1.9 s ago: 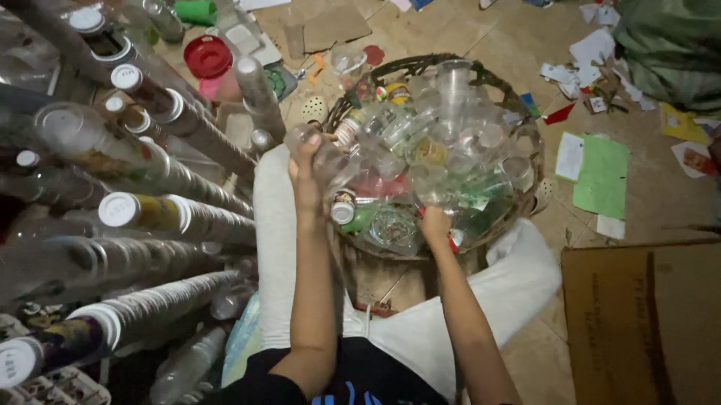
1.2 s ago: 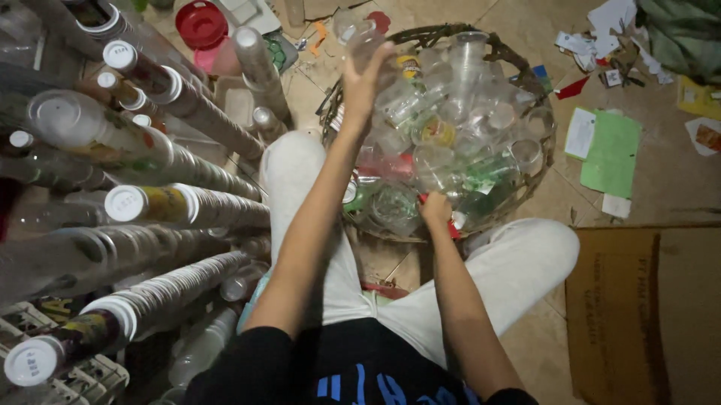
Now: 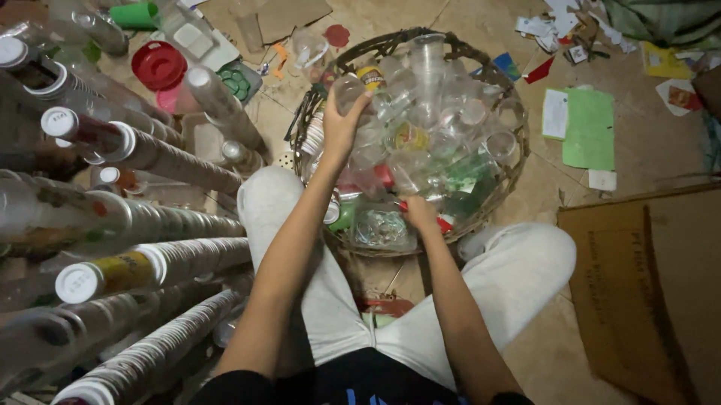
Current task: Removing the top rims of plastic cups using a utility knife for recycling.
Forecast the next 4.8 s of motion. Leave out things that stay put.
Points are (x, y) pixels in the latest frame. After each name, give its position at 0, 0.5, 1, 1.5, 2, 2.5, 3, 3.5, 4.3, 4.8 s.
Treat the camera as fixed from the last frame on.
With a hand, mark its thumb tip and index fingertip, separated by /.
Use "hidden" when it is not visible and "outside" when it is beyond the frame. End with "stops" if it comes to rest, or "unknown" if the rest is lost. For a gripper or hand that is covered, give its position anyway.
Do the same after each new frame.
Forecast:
clear plastic cup: (350, 94) (343, 123) (346, 171) (317, 228) (333, 213) (341, 205) (351, 206) (358, 215) (366, 226) (372, 243)
red utility knife: (425, 216) (394, 192) (402, 214) (390, 262) (409, 247) (408, 250) (412, 250) (426, 247) (442, 249) (444, 258)
left hand: (366, 95)/(355, 81) (355, 116)/(338, 92) (400, 170)/(312, 129) (332, 217)/(280, 188) (356, 199)/(301, 173) (362, 195)/(316, 159) (370, 198)/(327, 159) (378, 209)/(340, 176) (393, 230)/(351, 187) (396, 251)/(357, 201)
right hand: (401, 215)/(399, 197) (393, 204)/(394, 190) (424, 196)/(404, 200) (374, 271)/(389, 234) (385, 250)/(424, 248) (384, 251)/(418, 245) (389, 252)/(428, 251) (402, 253)/(418, 231) (428, 257)/(434, 230) (442, 271)/(439, 246)

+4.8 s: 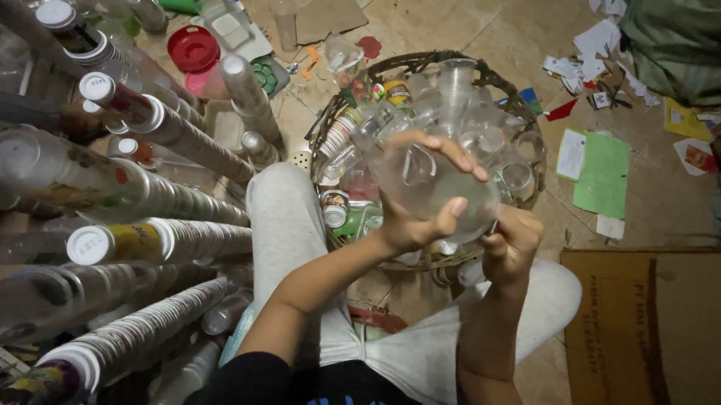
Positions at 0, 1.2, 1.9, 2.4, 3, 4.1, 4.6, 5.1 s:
clear plastic cup: (440, 189) (436, 212) (435, 207) (412, 176) (397, 176) (421, 197) (413, 196) (406, 214)
red utility knife: (495, 227) (492, 226) (513, 227) (499, 223) (467, 211) (474, 222) (467, 229) (464, 236)
left hand: (462, 201)/(434, 144) (471, 227)/(436, 180) (472, 231)/(442, 183) (447, 200)/(400, 140) (430, 182)/(377, 142) (450, 201)/(416, 161) (435, 208)/(411, 160) (430, 234)/(404, 185)
right hand: (497, 234)/(486, 220) (491, 232)/(487, 217) (487, 216)/(492, 204) (474, 212)/(480, 203) (452, 213)/(462, 202) (478, 226)/(461, 214) (475, 236)/(450, 217) (469, 237)/(448, 228)

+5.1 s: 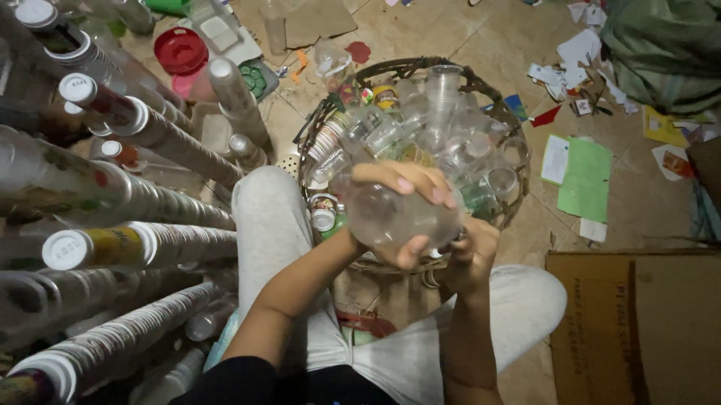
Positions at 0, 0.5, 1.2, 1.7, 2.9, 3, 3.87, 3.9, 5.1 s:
clear plastic cup: (403, 217) (408, 222) (390, 178) (396, 171) (424, 195) (420, 187) (428, 208) (431, 211) (424, 231)
red utility knife: (458, 239) (465, 243) (449, 225) (447, 222) (477, 224) (473, 224) (481, 230) (483, 230) (479, 239)
left hand: (427, 237)/(402, 188) (429, 249)/(408, 195) (378, 206)/(381, 130) (423, 177)/(365, 119) (455, 201)/(412, 150) (448, 189)/(407, 138) (464, 224)/(425, 174) (466, 227)/(429, 178) (447, 261)/(446, 216)
right hand: (464, 240)/(443, 231) (476, 246)/(449, 225) (446, 230)/(441, 214) (430, 228)/(442, 214) (487, 232)/(467, 210) (477, 234)/(463, 209) (483, 238)/(465, 217) (486, 239)/(467, 215) (494, 246)/(468, 237)

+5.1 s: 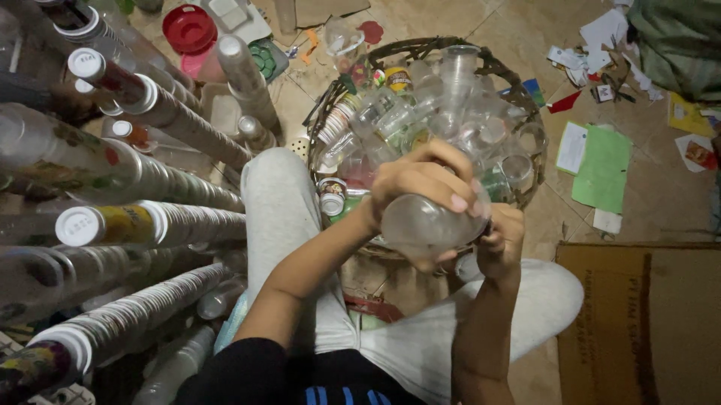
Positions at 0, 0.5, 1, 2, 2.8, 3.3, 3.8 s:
clear plastic cup: (434, 219) (430, 231) (430, 227) (435, 180) (430, 188) (420, 190) (429, 190)
red utility knife: (488, 230) (487, 235) (483, 232) (476, 214) (476, 220) (470, 225) (477, 226)
left hand: (457, 250)/(457, 204) (452, 263)/(456, 217) (444, 275)/(458, 213) (463, 192)/(426, 133) (457, 205)/(419, 146) (443, 204)/(408, 144) (447, 206)/(421, 144)
right hand: (504, 236)/(477, 228) (497, 241)/(471, 223) (494, 240)/(462, 221) (475, 215)/(465, 211) (482, 223)/(472, 220) (478, 223)/(458, 217) (486, 228)/(463, 217)

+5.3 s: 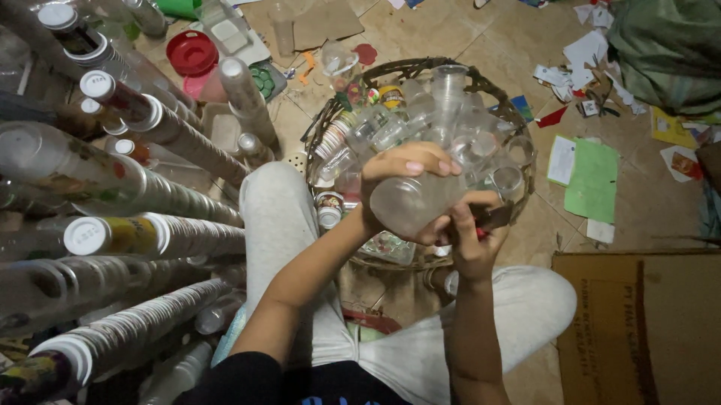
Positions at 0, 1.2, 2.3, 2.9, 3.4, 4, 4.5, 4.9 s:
clear plastic cup: (416, 200) (380, 151) (388, 174) (420, 205) (418, 211) (412, 179) (398, 162) (403, 172)
red utility knife: (487, 224) (482, 218) (402, 229) (493, 204) (481, 209) (490, 217) (473, 223) (454, 220)
left hand: (447, 220)/(414, 170) (399, 154)/(353, 102) (427, 186)/(401, 144) (454, 213)/(420, 172) (447, 211)/(425, 183) (443, 194)/(403, 147) (425, 170)/(384, 120) (423, 172)/(380, 123)
right hand: (459, 206)/(461, 205) (456, 206)/(460, 210) (395, 239)/(399, 232) (457, 200)/(460, 192) (448, 197)/(446, 194) (459, 199)/(455, 202) (446, 208)/(452, 216) (446, 224)/(441, 194)

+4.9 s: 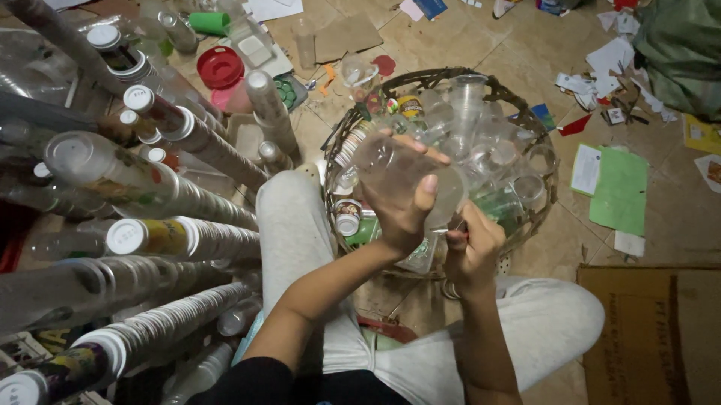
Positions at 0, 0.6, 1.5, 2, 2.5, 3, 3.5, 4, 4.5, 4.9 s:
clear plastic cup: (410, 180) (421, 187) (422, 184) (433, 188) (434, 167) (414, 186) (420, 190) (419, 189) (419, 189) (425, 191)
red utility knife: (462, 227) (470, 230) (476, 223) (484, 229) (467, 225) (459, 231) (465, 233) (469, 232) (468, 238) (472, 231)
left hand: (430, 179)/(388, 132) (444, 193)/(403, 143) (446, 191)/(404, 142) (453, 206)/(427, 138) (440, 194)/(425, 118) (446, 194)/(395, 148) (444, 198)/(400, 153) (434, 197)/(402, 149) (434, 196)/(405, 146) (441, 193)/(408, 151)
right hand: (452, 231)/(450, 202) (477, 234)/(454, 218) (480, 228)/(466, 210) (485, 239)/(474, 207) (456, 226)/(467, 195) (458, 242)/(450, 208) (460, 239)/(463, 205) (463, 233)/(464, 210) (460, 240)/(462, 214) (467, 237)/(462, 214)

